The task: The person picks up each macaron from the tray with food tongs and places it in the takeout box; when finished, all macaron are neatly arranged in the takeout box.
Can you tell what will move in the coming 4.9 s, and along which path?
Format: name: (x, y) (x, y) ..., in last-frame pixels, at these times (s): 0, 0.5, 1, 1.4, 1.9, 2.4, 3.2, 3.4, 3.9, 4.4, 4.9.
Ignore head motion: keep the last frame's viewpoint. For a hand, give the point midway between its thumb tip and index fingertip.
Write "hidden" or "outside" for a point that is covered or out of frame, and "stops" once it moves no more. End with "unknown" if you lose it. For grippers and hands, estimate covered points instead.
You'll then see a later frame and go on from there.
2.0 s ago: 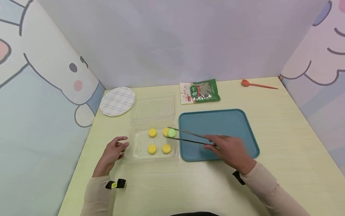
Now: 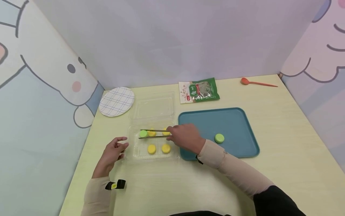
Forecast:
metal food tongs: (162, 134) (158, 132) (157, 132) (159, 133) (165, 134) (176, 135) (200, 134) (211, 137) (230, 141) (233, 144) (239, 148)
right hand: (168, 138) (163, 136) (163, 135) (165, 136) (172, 138) (182, 141) (210, 142) (222, 146) (243, 151) (246, 154) (252, 159)

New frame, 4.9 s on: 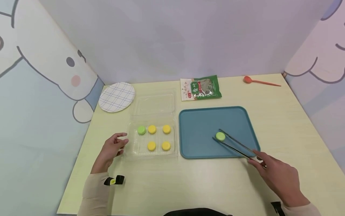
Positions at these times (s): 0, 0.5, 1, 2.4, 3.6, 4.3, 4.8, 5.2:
metal food tongs: (240, 148) (238, 148) (230, 143) (185, 138) (166, 142) (158, 143) stops
green macaron: (220, 136) (219, 135) (210, 130) (162, 133) (144, 142) (138, 145) stops
right hand: (253, 160) (252, 160) (243, 154) (194, 145) (171, 147) (163, 148) (164, 149) (167, 150)

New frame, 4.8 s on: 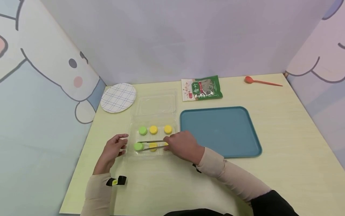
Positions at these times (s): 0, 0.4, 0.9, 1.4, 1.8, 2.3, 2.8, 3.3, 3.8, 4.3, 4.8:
metal food tongs: (160, 144) (162, 145) (161, 143) (171, 141) (184, 136) (200, 131) (219, 129) (243, 129) (256, 126) (267, 128) (269, 129)
right hand: (166, 149) (168, 150) (167, 147) (179, 145) (193, 142) (211, 139) (229, 140) (253, 139) (266, 143) (276, 143) (276, 141)

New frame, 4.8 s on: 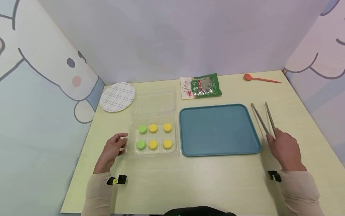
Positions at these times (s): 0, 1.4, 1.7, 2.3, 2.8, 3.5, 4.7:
clear plastic takeout box: (155, 133) (155, 133) (155, 133) (155, 133) (155, 125) (153, 119) (152, 122)
left hand: (125, 137) (125, 119) (127, 112) (131, 107) (130, 97) (126, 95) (124, 118)
right hand: (275, 138) (190, 106) (178, 99) (176, 99) (176, 88) (175, 88) (178, 117)

